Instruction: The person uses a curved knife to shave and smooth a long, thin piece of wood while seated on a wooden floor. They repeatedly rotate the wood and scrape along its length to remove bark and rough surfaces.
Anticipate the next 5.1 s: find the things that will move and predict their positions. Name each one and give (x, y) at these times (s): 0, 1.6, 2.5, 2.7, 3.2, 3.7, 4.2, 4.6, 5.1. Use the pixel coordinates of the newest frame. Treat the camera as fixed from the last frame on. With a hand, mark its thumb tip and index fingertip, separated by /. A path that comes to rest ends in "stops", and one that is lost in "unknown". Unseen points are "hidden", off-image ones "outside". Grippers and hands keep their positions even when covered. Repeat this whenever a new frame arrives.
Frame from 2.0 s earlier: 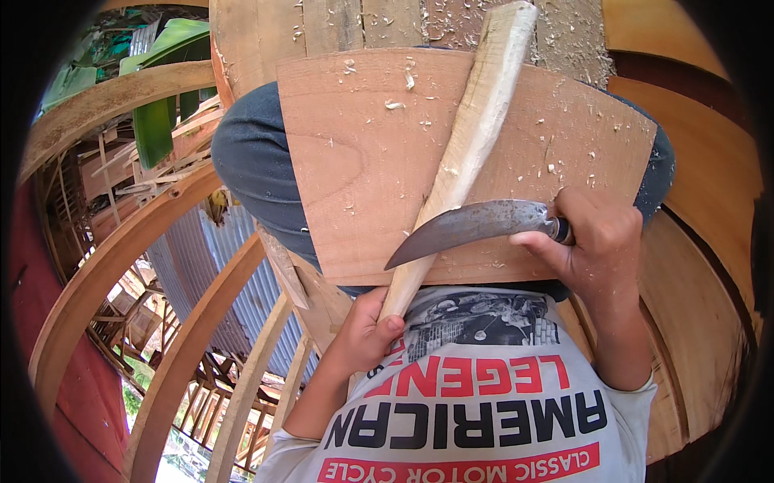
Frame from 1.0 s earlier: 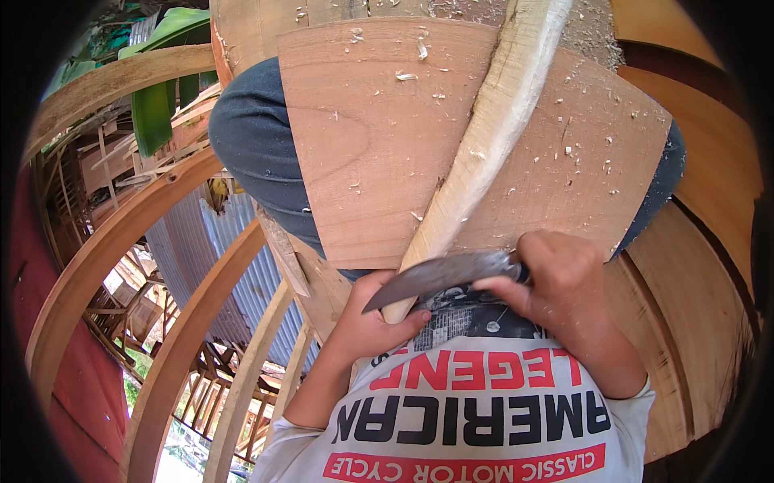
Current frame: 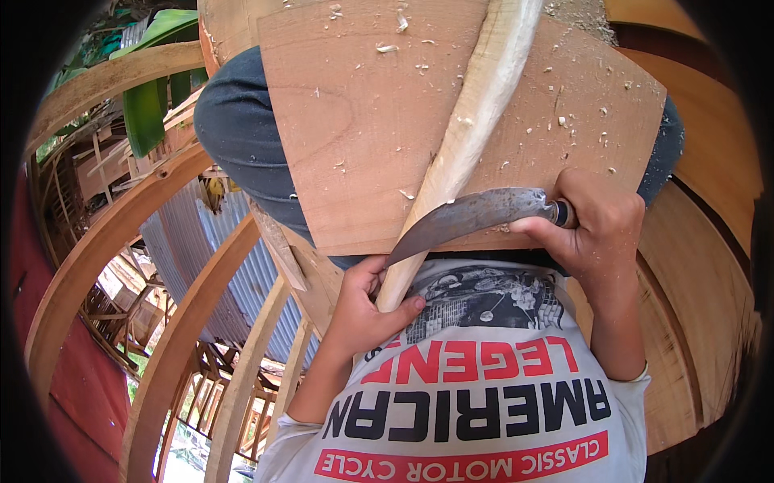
long pale wooden stick: (462, 142) (442, 135) (451, 157) (471, 143) (496, 160) (490, 161) (487, 155) (473, 167) (466, 154)
curved knife: (508, 206) (604, 105) (497, 217) (519, 185) (498, 209) (551, 113) (566, 96) (510, 138) (649, 52)
left hand: (429, 302)/(416, 257) (439, 297)/(412, 298) (433, 299)/(428, 265) (428, 294)/(422, 279) (442, 302)/(427, 283) (437, 298)/(421, 285) (435, 297)/(418, 286) stops
right hand: (511, 224)/(569, 211) (602, 145)/(627, 186) (501, 242)/(566, 226) (519, 205)/(587, 189) (519, 211)/(579, 206) (533, 178)/(592, 188) (545, 156)/(592, 167) (527, 158)/(567, 159) (590, 104)/(617, 130)

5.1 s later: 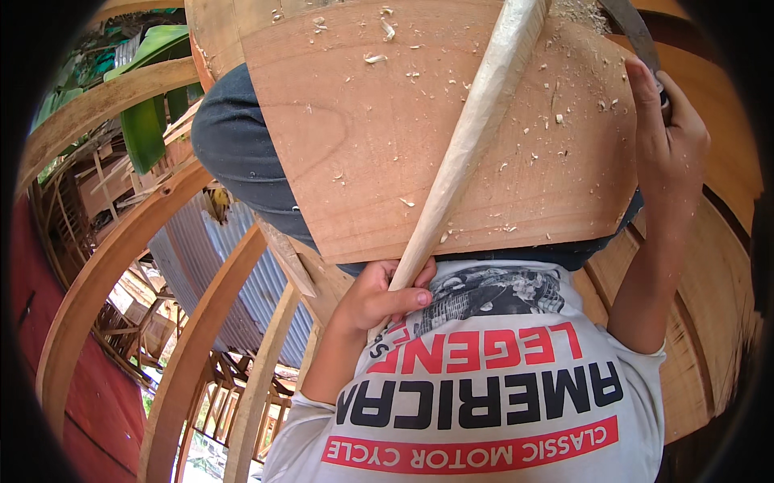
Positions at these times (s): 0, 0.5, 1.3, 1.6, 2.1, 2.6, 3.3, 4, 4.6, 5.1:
long pale wooden stick: (463, 157) (484, 131) (501, 120) (487, 127) (477, 132) (516, 155) (670, 136) (653, 69) (613, 67) (583, 62)
curved knife: (641, 42) (497, 159) (512, 150) (497, 192) (503, 173) (611, 104) hidden (643, 90) (600, 122) (669, 100)
left hand: (430, 299)/(417, 288) (431, 295)/(414, 288) (440, 286)/(421, 287) (441, 281)/(423, 286) (435, 282)/(421, 284) (460, 328)/(431, 302) (589, 311)/(579, 254) (558, 311)/(538, 265) (523, 315)/(505, 281) (504, 299)/(478, 255)
right hand: (584, 100)/(613, 125) (558, 206)/(549, 160) (559, 205)/(554, 167) (556, 213)/(548, 177) (558, 204)/(550, 164) (605, 179)/(595, 169) (708, 143)/(713, 159) (659, 117)/(655, 127) (622, 154)/(629, 162) (679, 126)/(661, 146)

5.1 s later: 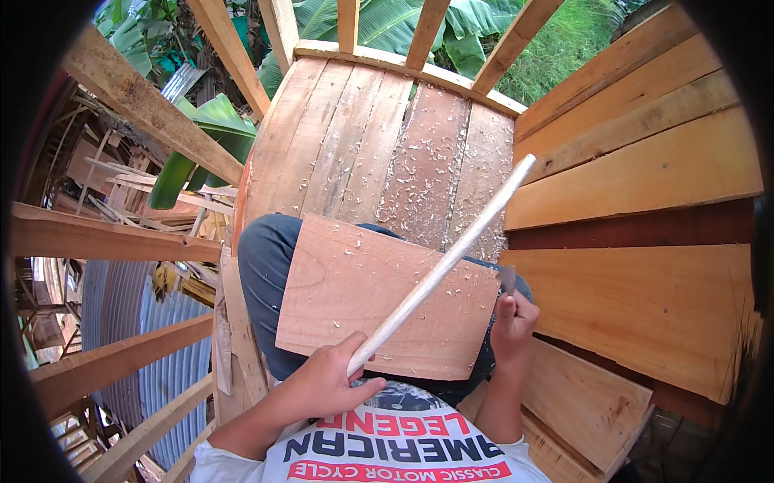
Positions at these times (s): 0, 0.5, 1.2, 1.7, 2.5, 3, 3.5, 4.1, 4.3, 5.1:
long pale wooden stick: (443, 268) (462, 262) (461, 272) (449, 262) (462, 286) (454, 276) (449, 265) (469, 265) (469, 280) (456, 280)
curved knife: (507, 281) (443, 309) (456, 303) (451, 289) (472, 302) (499, 262) (457, 284) (438, 323) (451, 316) (423, 330)
left hand: (381, 386)/(369, 361) (379, 354)/(373, 328) (362, 369)/(361, 342) (356, 364)/(354, 335) (352, 379)/(353, 349) (343, 379)/(344, 347) (343, 373)/(343, 336) (350, 369)/(353, 333) (353, 371)/(358, 337) (378, 363)/(371, 342)
right hand: (504, 293)/(505, 312) (449, 314)/(470, 322) (464, 304)/(484, 317) (439, 306)/(470, 313) (478, 283)/(492, 298) (474, 278)/(484, 297) (445, 297)/(469, 311) (462, 294)/(472, 306) (476, 292)/(482, 305) (433, 333)/(451, 339)

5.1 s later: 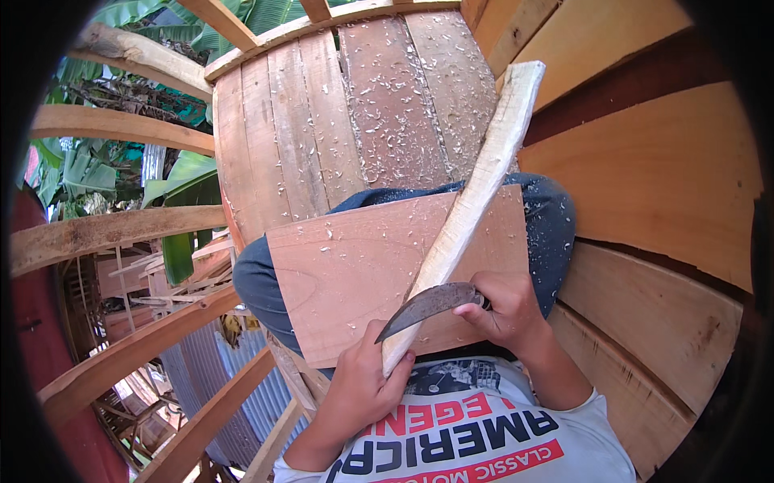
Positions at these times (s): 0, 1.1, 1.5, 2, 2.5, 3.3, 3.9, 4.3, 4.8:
long pale wooden stick: (462, 220) (406, 295) (424, 288) (424, 289) (425, 282) (437, 277) (434, 269) (438, 275) (437, 276)
curved knife: (444, 297) (434, 258) (413, 314) (418, 261) (445, 225) (396, 333) (418, 286) (487, 142) (470, 200)
left hand: (408, 352)/(393, 332) (382, 399)/(375, 387) (380, 393)/(378, 387) (380, 389)/(381, 384) (378, 386)/(378, 388) (386, 386)/(383, 380) (388, 382)/(385, 389) (389, 386)/(386, 392) (384, 389)/(382, 392)
right hand: (454, 299)/(484, 293) (451, 302)/(459, 289) (430, 301)/(461, 295) (423, 285)/(460, 279) (441, 252)/(480, 253) (411, 325)/(451, 310) (427, 290)/(467, 278) (485, 180)/(515, 198) (468, 241)/(495, 247)

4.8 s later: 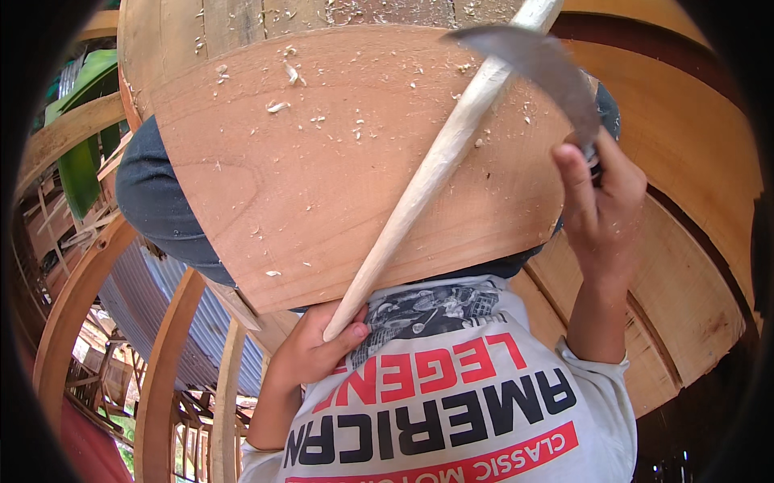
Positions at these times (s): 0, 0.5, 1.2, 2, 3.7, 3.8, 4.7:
long pale wooden stick: (440, 162) (412, 170) (432, 162) (439, 160) (450, 171) (452, 165) (463, 164)
curved knife: (556, 75) (477, 124) (454, 164) (511, 75) (494, 129) (507, 102) (565, 48)
left hand: (368, 327)/(361, 327) (366, 321)/(364, 329) (364, 318)/(377, 324) (365, 315)/(382, 320) (381, 314)/(388, 322) stops
right hand: (554, 133)/(564, 148) (467, 167)/(520, 167) (470, 171)/(518, 162) (490, 133)/(540, 133) (510, 140)/(544, 133) (509, 141)/(544, 134) (544, 98)/(562, 121)

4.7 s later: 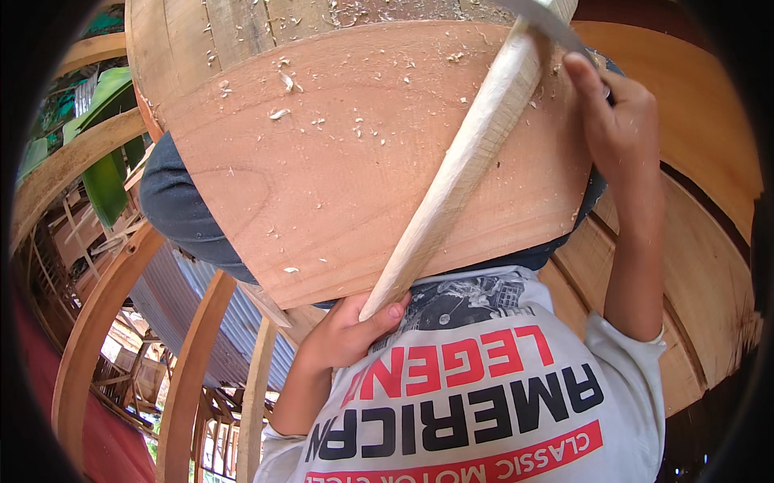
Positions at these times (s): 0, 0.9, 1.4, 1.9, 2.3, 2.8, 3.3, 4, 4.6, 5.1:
long pale wooden stick: (472, 155) (469, 160) (469, 154) (465, 164) (480, 149) (476, 145) (471, 138) (459, 131) hidden hidden
curved knife: (554, 27) (494, 120) (503, 106) (480, 127) (552, 27) (570, 2) outside (613, 48) (600, 53) (612, 61)
left hand: (398, 305)/(408, 310) (405, 307)/(403, 312) (405, 303)/(405, 310) (404, 302)/(408, 311) (405, 303)/(409, 309) (405, 302)/(408, 311) (400, 296)/(401, 309) (387, 336)/(385, 321) (663, 276)/(616, 220) (721, 356)/(708, 290)
right hand: (535, 81)/(565, 103) (502, 148)/(553, 136) (524, 106)/(558, 115) (533, 97)/(579, 129) (565, 57)/(585, 102) (562, 42)/(572, 75) (599, 10)/(613, 67) (604, 70)/(594, 109) (579, 72)/(580, 102) (592, 66)/(582, 94)

